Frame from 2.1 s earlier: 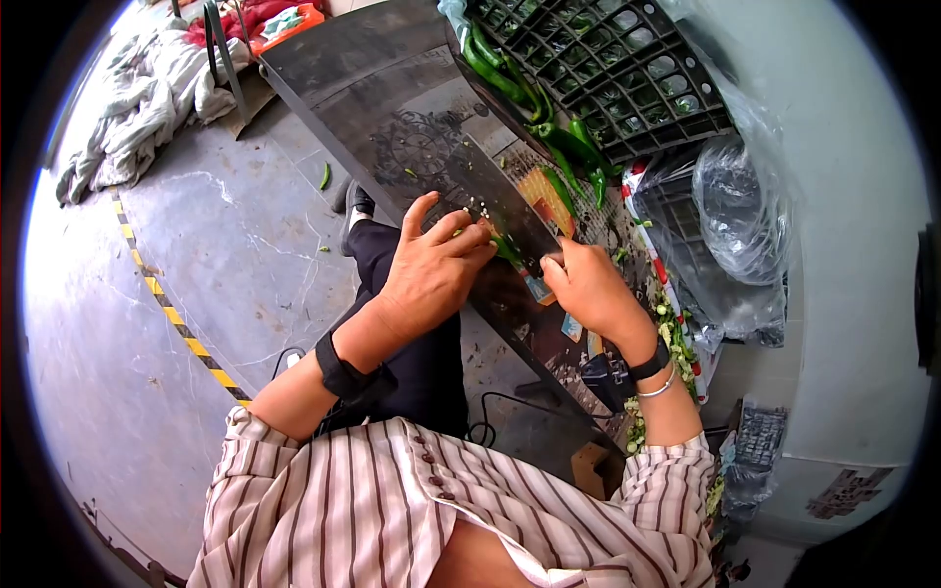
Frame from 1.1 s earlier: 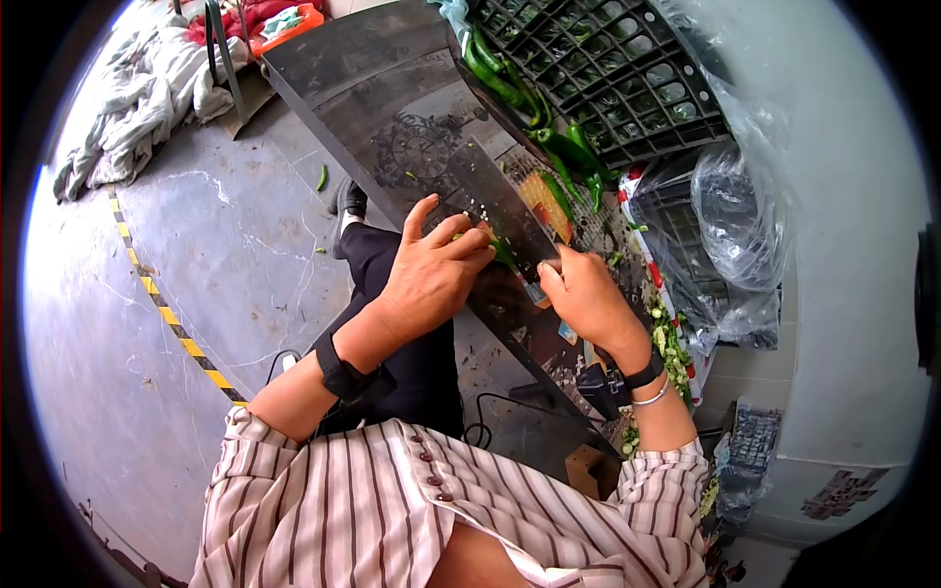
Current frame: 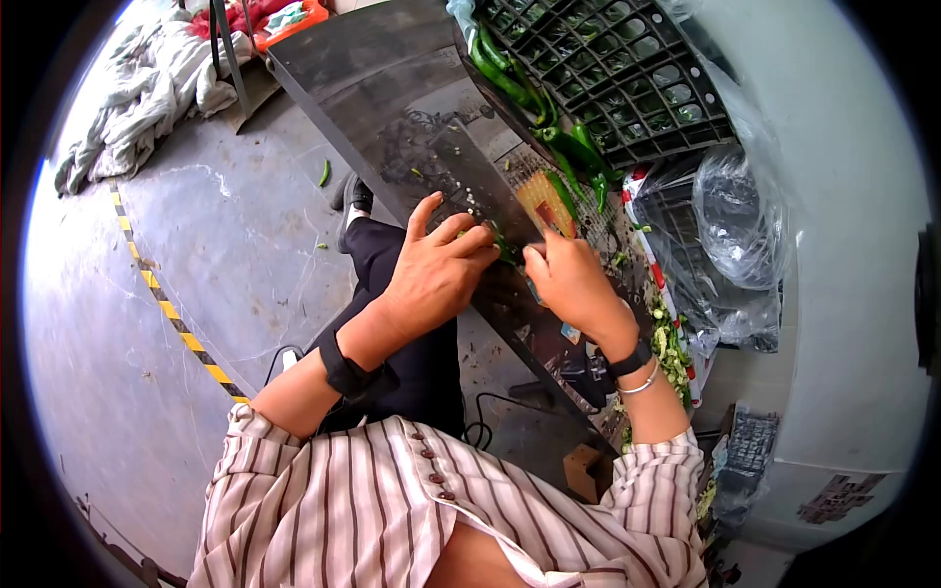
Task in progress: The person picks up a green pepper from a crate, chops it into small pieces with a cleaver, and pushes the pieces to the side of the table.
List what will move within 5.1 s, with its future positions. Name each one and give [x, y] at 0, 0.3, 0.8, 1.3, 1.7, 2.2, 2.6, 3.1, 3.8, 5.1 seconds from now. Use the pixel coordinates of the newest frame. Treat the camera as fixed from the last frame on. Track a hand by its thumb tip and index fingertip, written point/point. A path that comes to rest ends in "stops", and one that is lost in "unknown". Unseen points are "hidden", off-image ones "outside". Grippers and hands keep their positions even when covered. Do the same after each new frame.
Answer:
cleaver with red-brown handle: [487, 191] [506, 176] [495, 206] [492, 201] [493, 200] [497, 198] [509, 216] [529, 205] [517, 208] [495, 195]
right hand: [528, 248]/[537, 255] [537, 235]/[546, 244] [537, 263]/[547, 270] [532, 257]/[544, 265] [532, 256]/[543, 266] [534, 255]/[544, 264] [543, 271]/[551, 279] [560, 265]/[567, 272] [549, 270]/[556, 272] [535, 259]/[546, 268]

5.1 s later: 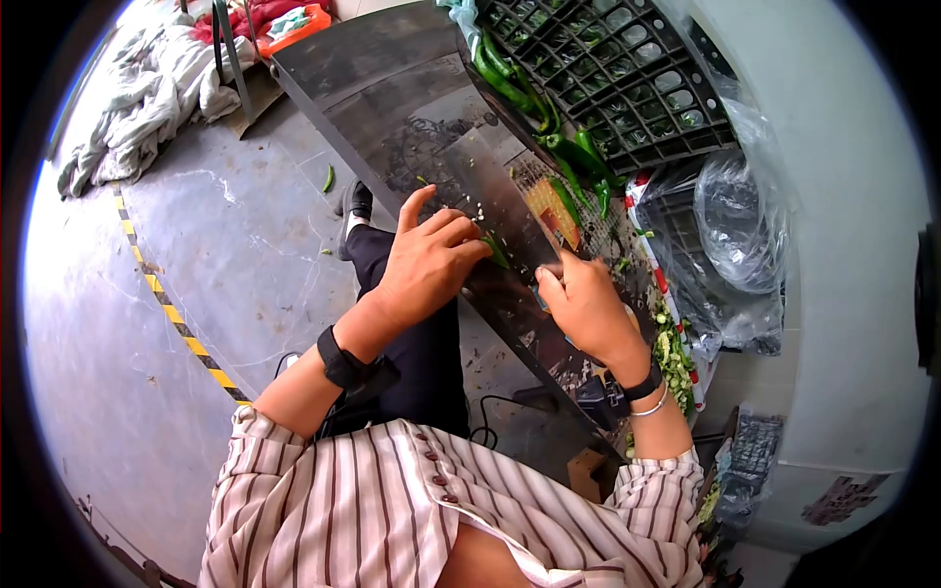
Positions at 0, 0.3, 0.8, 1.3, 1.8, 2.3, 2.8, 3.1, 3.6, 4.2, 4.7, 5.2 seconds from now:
cleaver with red-brown handle: [500, 203] [494, 207] [504, 184] [492, 207] [503, 206] [501, 202] [495, 208] [495, 204] [512, 182] [482, 198] [497, 178] [481, 197]
right hand: [540, 266]/[551, 275] [536, 267]/[547, 275] [531, 241]/[542, 253] [531, 268]/[543, 276] [536, 271]/[548, 277] [536, 271]/[548, 279] [532, 267]/[546, 275] [529, 264]/[542, 274] [539, 246]/[546, 258] [521, 260]/[534, 267] [530, 241]/[540, 252] [522, 257]/[535, 266]

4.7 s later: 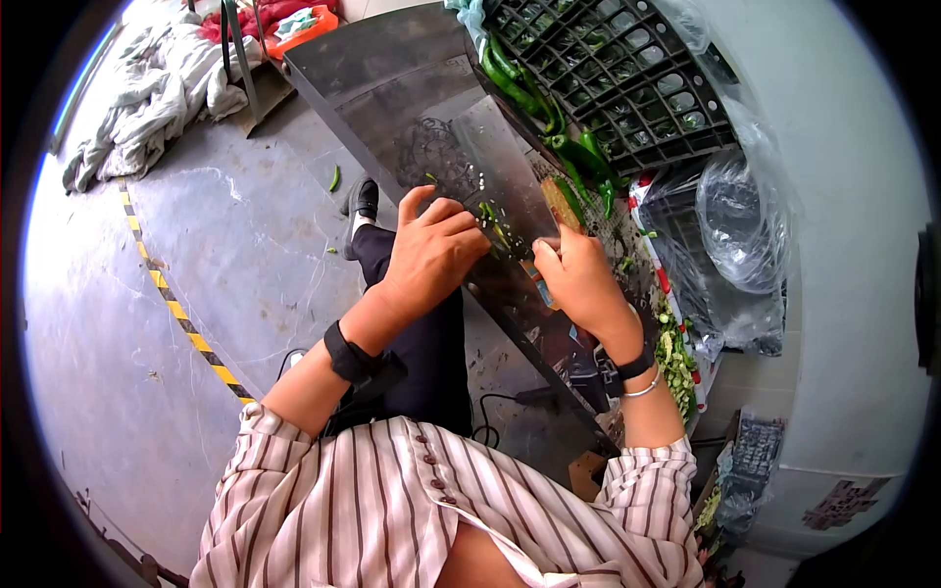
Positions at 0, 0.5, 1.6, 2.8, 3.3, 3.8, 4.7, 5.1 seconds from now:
cleaver with red-brown handle: [504, 176] [488, 195] [484, 195] [594, 305] [548, 304] [529, 293] [525, 311] [565, 325]
green pepper: [494, 238] [487, 240] [485, 238] [533, 242] [527, 239] [538, 246] [539, 264] [583, 279]
left hand: [478, 248]/[481, 243] [477, 247]/[482, 244] [479, 244]/[475, 244] [493, 238]/[513, 204] [493, 233]/[505, 209] [512, 234]/[531, 222] [522, 250]/[527, 241] [494, 195]/[498, 183]
right hand: [536, 238]/[545, 249] [528, 253]/[540, 263] [526, 253]/[537, 263] [591, 342]/[588, 350] [541, 346]/[540, 353] [526, 335]/[520, 336] [521, 351]/[518, 355] [559, 368]/[551, 368]

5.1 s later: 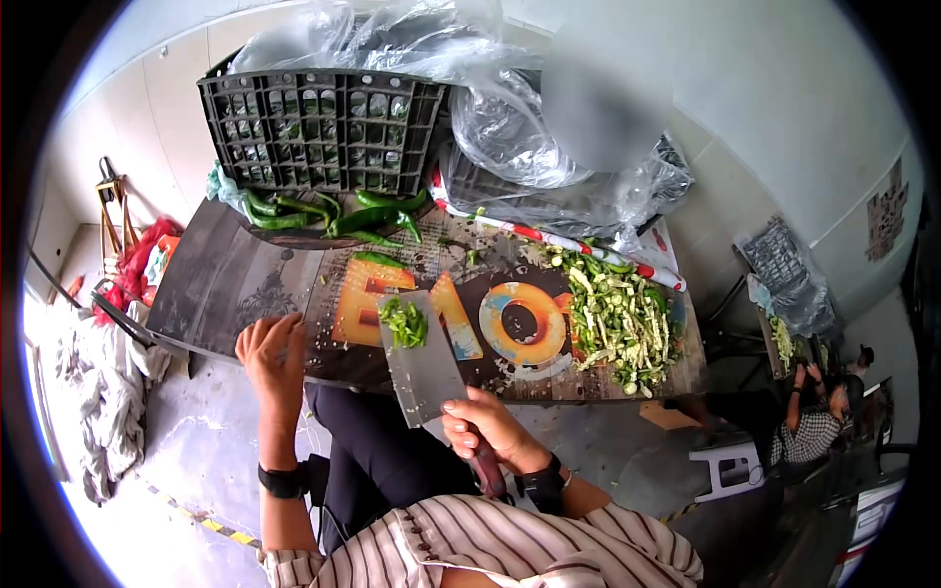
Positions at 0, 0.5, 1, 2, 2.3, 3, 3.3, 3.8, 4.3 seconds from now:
cleaver with red-brown handle: [425, 365] [640, 223] [619, 244] [474, 334] [567, 341] [540, 349] stops
green pepper: [403, 322] [629, 172] hidden hidden hidden hidden hidden hidden hidden
large curved green pepper: [375, 219] [375, 219] [375, 219] [375, 219] [375, 219] [375, 219] [375, 219] [382, 214] [380, 245]
left hand: [297, 324]/[292, 314] [224, 404]/[224, 396] [219, 406]/[216, 400] [238, 413]/[238, 405] [254, 405]/[253, 397] [352, 266]/[356, 250] [360, 218]/[362, 209] [354, 223]/[353, 217] [343, 259]/[341, 240]
right hand: [447, 401]/[446, 403] [663, 246]/[671, 281] [635, 277]/[638, 301] [486, 369]/[490, 371] [571, 374]/[570, 375] [548, 385]/[547, 388] stops

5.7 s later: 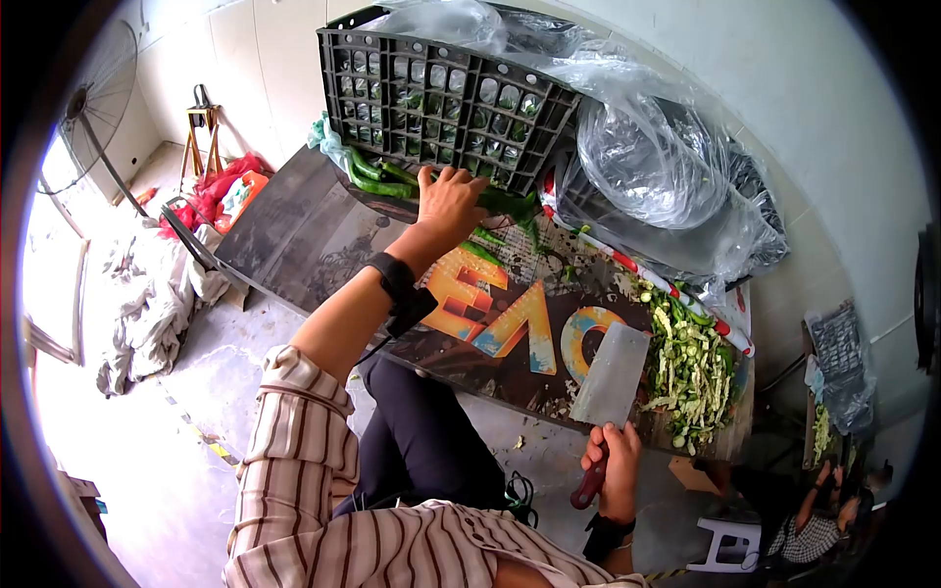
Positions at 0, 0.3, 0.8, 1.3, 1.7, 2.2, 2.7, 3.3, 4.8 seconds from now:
cleaver with red-brown handle: [610, 384] [609, 381] [609, 383] [610, 377] [532, 320] [468, 301] [463, 297] [447, 288] [594, 367]
slender green pepper: [487, 235] [483, 239] [471, 223] [440, 348] [443, 358] [442, 358] [445, 357] [445, 349] [409, 292]
left hand: [481, 205]/[482, 185] [461, 220]/[477, 218] [475, 222]/[479, 209] [438, 350]/[436, 336] [439, 367]/[432, 360] [439, 367]/[431, 363] [441, 369]/[433, 365] [439, 365]/[430, 362] [361, 287]/[372, 257]
right hand: [609, 420]/[607, 425] [609, 420]/[607, 422] [608, 419]/[608, 426] [608, 414]/[605, 418] [538, 383]/[545, 392] [488, 359]/[504, 355] [487, 348]/[503, 346] [472, 331]/[495, 336] [595, 407]/[593, 417]

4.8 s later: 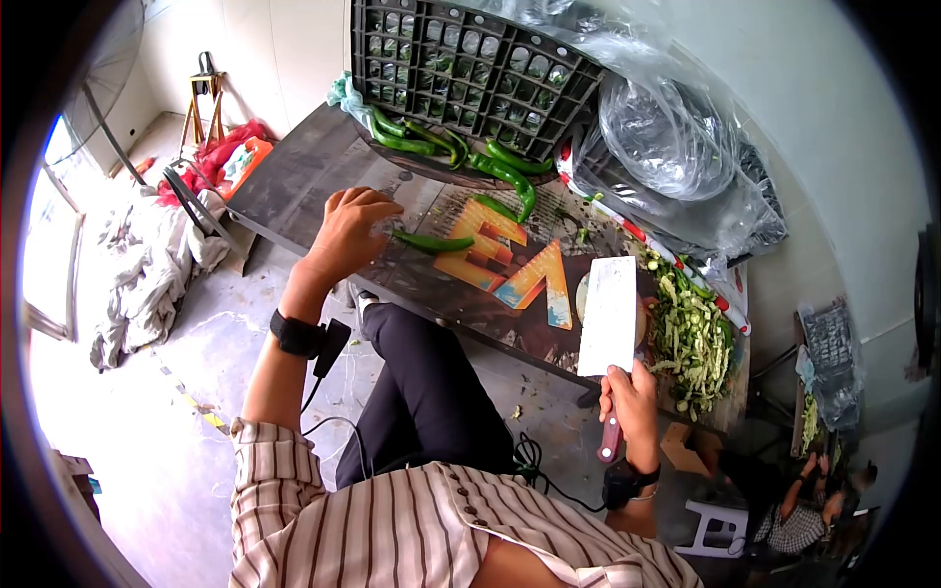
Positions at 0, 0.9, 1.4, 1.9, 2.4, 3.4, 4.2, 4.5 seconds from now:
cleaver with red-brown handle: [609, 323] [582, 286] [513, 250] [519, 248] [509, 259] [485, 262] [448, 247] [445, 246]
slender green pepper: [432, 243] [479, 297] [476, 298] [471, 296] [466, 294] [462, 293] stops
left hand: [384, 235]/[397, 206] [464, 298]/[478, 284] [464, 301]/[473, 290] [462, 307]/[467, 301] [460, 310]/[466, 302] [462, 309]/[466, 302] [454, 310]/[458, 298] [442, 301]/[445, 289]
right hand: [610, 362]/[608, 372] [593, 343]/[594, 351] [543, 299]/[549, 300] [542, 300]/[545, 302] [537, 308]/[540, 307] [517, 306]/[522, 301] [487, 289]/[493, 284] [486, 288]/[494, 286]

